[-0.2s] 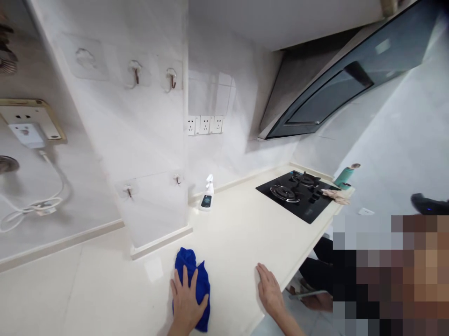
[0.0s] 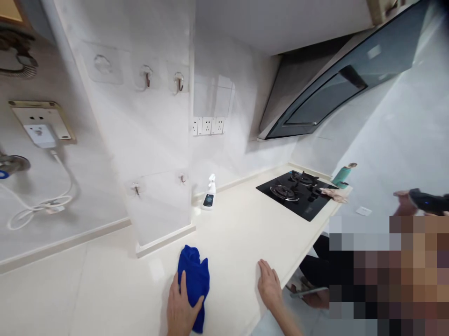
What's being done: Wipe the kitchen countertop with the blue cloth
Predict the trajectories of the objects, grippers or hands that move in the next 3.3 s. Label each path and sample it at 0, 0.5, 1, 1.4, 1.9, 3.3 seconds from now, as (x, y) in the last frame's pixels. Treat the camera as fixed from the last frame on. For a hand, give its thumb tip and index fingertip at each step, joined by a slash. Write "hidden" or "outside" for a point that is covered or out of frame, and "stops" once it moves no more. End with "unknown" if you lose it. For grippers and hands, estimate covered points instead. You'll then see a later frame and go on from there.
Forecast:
blue cloth: (193, 285) (180, 295) (197, 256) (178, 289) (196, 285) (159, 267)
left hand: (196, 292)/(184, 272) (175, 298)/(170, 288) (193, 242)/(191, 231) (165, 280)/(163, 269) (215, 288)/(214, 269) (176, 261)/(178, 249)

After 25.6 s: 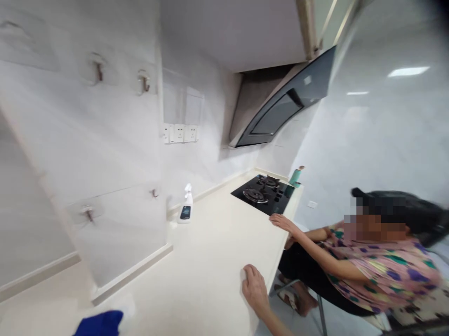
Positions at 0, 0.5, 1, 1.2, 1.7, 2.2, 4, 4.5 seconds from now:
blue cloth: hidden outside (46, 318) (47, 314) outside outside (180, 243) (174, 233)

